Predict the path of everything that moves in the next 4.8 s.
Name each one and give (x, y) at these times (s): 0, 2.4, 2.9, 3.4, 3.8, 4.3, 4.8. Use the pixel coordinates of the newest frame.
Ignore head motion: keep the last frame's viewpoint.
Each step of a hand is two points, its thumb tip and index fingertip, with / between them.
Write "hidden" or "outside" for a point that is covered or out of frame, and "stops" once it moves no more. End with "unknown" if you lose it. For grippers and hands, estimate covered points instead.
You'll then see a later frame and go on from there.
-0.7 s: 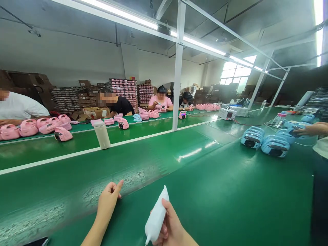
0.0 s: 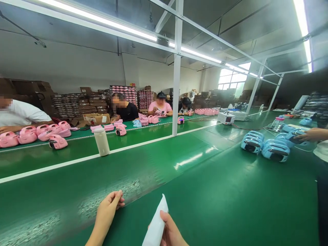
white glue tube: (155, 226) hidden hidden (162, 237) (162, 238) (159, 238) (153, 230)
left hand: (125, 191)/(123, 199) (127, 198)/(130, 199) (126, 199)/(125, 199) (121, 193)/(124, 198) (125, 195)/(125, 196) (124, 194)/(121, 189) (129, 194)/(127, 188)

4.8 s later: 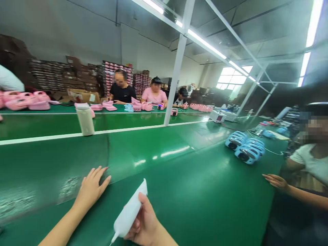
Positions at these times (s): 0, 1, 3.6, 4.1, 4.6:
left hand: (109, 177)/(108, 171) (106, 173)/(103, 173) (105, 173)/(92, 176) unknown
right hand: (138, 190)/(137, 220) (135, 188)/(138, 220) (138, 200)/(137, 220) stops

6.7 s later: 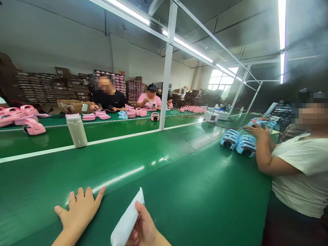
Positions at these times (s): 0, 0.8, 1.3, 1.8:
white glue tube: (127, 220) (126, 221) (136, 213) (142, 215)
left hand: (100, 189)/(91, 190) (100, 188)/(89, 184) (104, 187)/(104, 182) outside/(138, 198)
right hand: (136, 208)/(137, 233) (135, 209)/(136, 233) (139, 197)/(138, 224) (151, 204)/(144, 225)

